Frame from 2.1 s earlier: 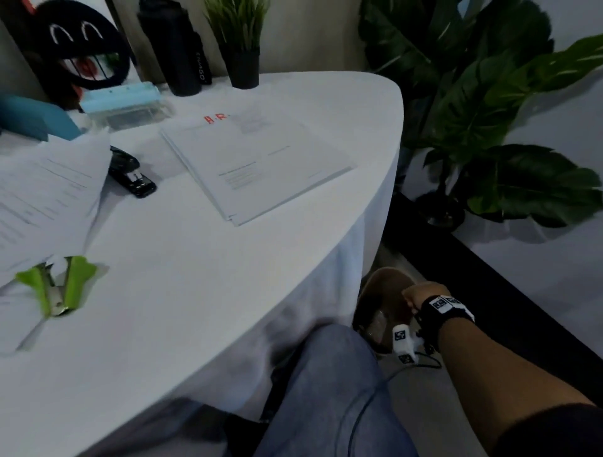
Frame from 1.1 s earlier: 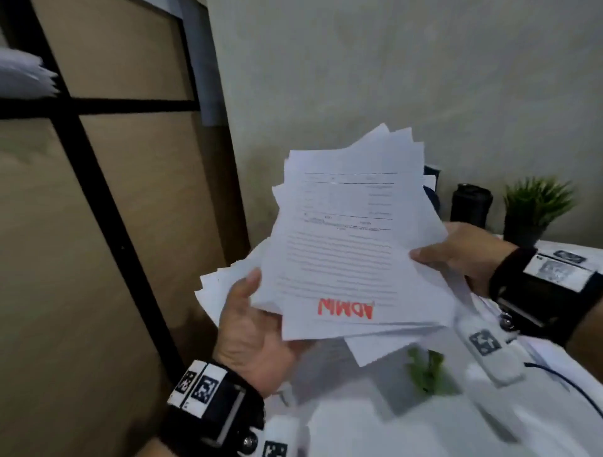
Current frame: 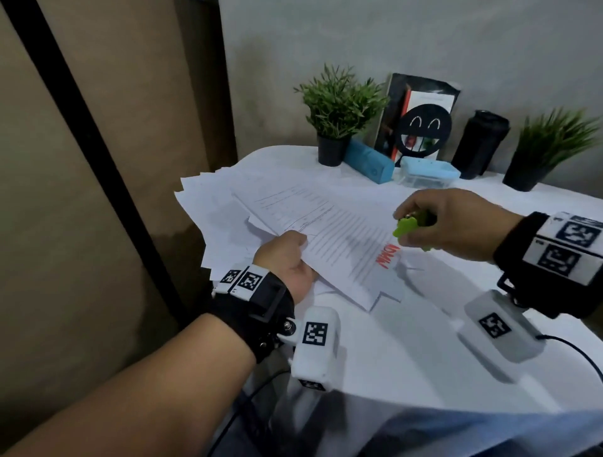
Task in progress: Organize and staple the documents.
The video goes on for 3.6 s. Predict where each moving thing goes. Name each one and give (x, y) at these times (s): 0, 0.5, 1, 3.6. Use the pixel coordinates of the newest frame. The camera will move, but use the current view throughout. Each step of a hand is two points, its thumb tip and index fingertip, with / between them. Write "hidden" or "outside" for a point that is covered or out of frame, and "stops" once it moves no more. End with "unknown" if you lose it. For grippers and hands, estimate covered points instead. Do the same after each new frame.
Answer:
papers marked ADMIN: (325, 231) (315, 225) (310, 222) (308, 207)
green staple remover: (411, 224) (328, 246) (328, 237) (407, 273)
right hand: (395, 240)/(396, 222) (323, 258)/(323, 229) (321, 251)/(318, 223) (334, 238)/(333, 238)

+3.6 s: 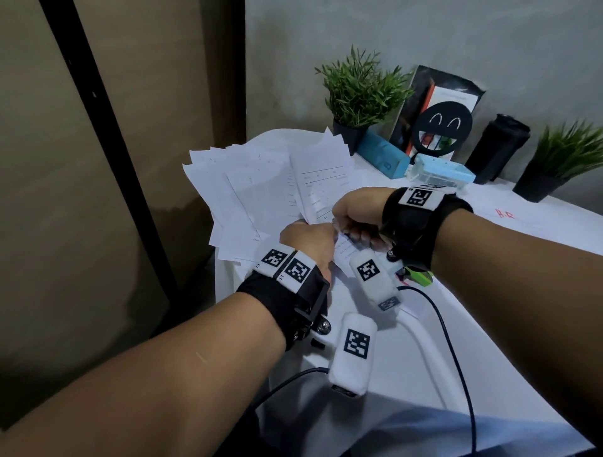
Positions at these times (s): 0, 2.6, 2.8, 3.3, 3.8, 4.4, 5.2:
papers marked ADMIN: (325, 193) (355, 221) (350, 222) (349, 169) (381, 131) (410, 83) (406, 119)
green staple remover: (417, 276) (417, 276) (417, 276) (481, 278) (510, 292) stops
left hand: (330, 231)/(324, 230) (330, 243)/(344, 244) (325, 241)/(332, 242) (305, 175)/(310, 174) (316, 108)/(332, 96) (354, 72)/(358, 59) (341, 109)/(346, 95)
right hand: (349, 228)/(350, 228) outside (440, 283)/(427, 245) (468, 284)/(466, 265) (476, 154)/(471, 155) (473, 114)/(470, 92) (440, 135)/(451, 116)

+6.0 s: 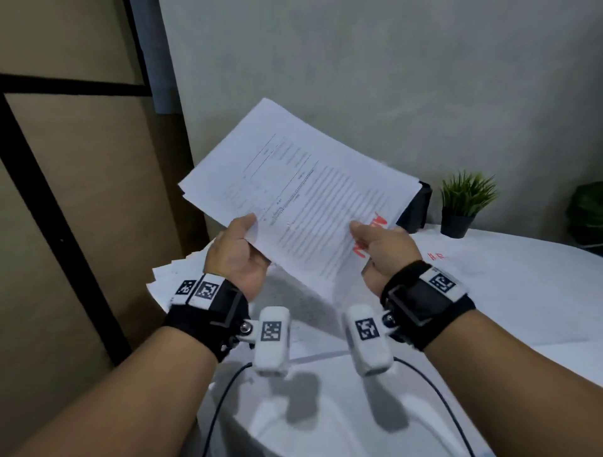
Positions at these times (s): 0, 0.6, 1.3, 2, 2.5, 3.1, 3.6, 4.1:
papers marked ADMIN: (301, 196) (280, 246) (280, 258) (313, 216) (387, 190) (398, 259) (389, 275) (307, 239)
left hand: (259, 219)/(260, 213) (235, 249)/(226, 227) (233, 257)/(227, 238) (277, 178)/(265, 170) (348, 226)/(343, 206) (356, 270)/(352, 245) (352, 282)/(348, 258) (308, 188)/(322, 131)
right hand: (348, 228)/(350, 219) (351, 246)/(348, 231) (340, 253)/(340, 241) (365, 200)/(362, 197) (436, 229)/(438, 229) (442, 278)/(437, 260) (431, 309)/(426, 295) (347, 187)/(341, 190)

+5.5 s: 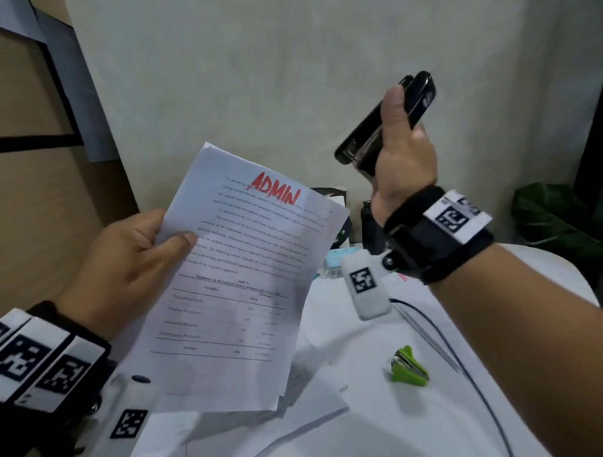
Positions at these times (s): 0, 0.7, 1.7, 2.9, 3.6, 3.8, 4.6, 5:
papers marked ADMIN: (240, 283) (246, 310) (258, 269) (375, 386) stops
green staple remover: (408, 367) (408, 367) (408, 367) (392, 368) (306, 309) hidden hidden hidden
black stapler: (384, 122) (346, 185) hidden (332, 318) hidden hidden hidden hidden
papers marked I.T: (297, 400) (297, 400) (297, 400) (297, 400) (297, 400) (233, 384) (268, 324) (310, 292)
left hand: (191, 231)/(201, 231) (210, 246)/(217, 248) (202, 244)/(207, 235) (195, 358)/(178, 366) (195, 391)/(194, 378) (194, 378)/(202, 366) (180, 283)/(141, 261) (251, 306)/(266, 266)
right hand: (389, 91)/(373, 114) (336, 155)/(333, 194) (324, 236)/(329, 249) (378, 404)/(378, 380) (284, 294)/(287, 297) (295, 310)/(302, 312) (320, 269)/(320, 270) (342, 216)/(350, 215)

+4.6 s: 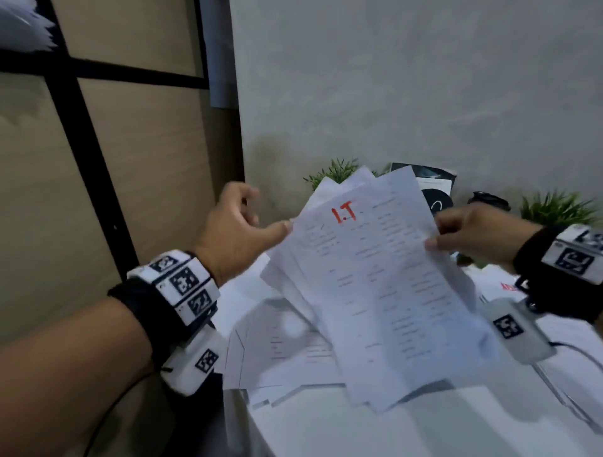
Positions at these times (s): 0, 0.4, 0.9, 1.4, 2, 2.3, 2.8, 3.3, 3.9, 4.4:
green staple remover: hidden hidden outside (440, 372) (363, 335) (361, 330) (357, 329) (359, 326) (443, 362) hidden
papers marked I.T: (382, 283) (483, 252) (429, 254) (394, 338) (389, 319) (383, 313) (375, 313) (374, 310) (386, 339) (374, 317)
left hand: (292, 223)/(260, 195) (372, 259)/(384, 225) (345, 263)/(354, 259) (342, 341)/(348, 337) (339, 346)/(347, 335) (341, 342)/(344, 339) (340, 337)/(342, 332) (342, 337)/(345, 330) (346, 338)/(351, 332) (347, 350)/(346, 341)
right hand: (428, 247)/(428, 248) (485, 190)/(496, 192) (524, 111)/(541, 128) (429, 368)/(411, 353) (354, 352)/(352, 316) (351, 345)/(353, 320) (347, 345)/(350, 321) (349, 343)/(352, 324) (435, 361)/(450, 355) (352, 331)/(349, 331)

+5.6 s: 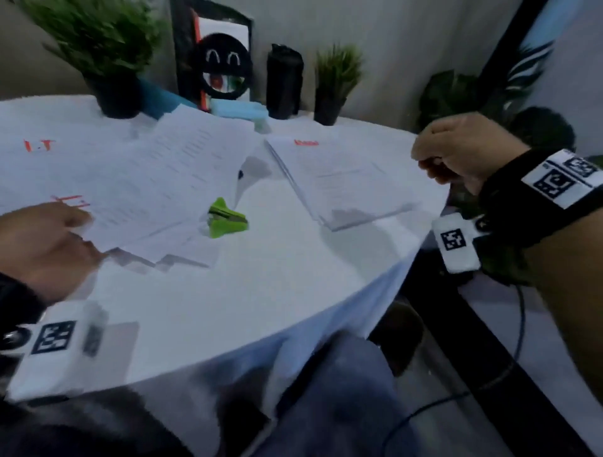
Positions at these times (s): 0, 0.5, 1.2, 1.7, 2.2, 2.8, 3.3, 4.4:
green staple remover: (226, 219) (226, 219) (226, 219) (226, 219) (226, 219) (239, 181) (101, 193) (92, 198)
papers marked I.T: hidden hidden (111, 149) (67, 36) (75, 128) (92, 203) (87, 216) (66, 196)
right hand: (413, 156)/(415, 160) (432, 318)/(433, 326) (381, 168)/(379, 176) (186, 88)/(172, 71) (220, 64)/(213, 52) (223, 207)/(239, 190) (82, 223)/(85, 185) (64, 223)/(81, 188)

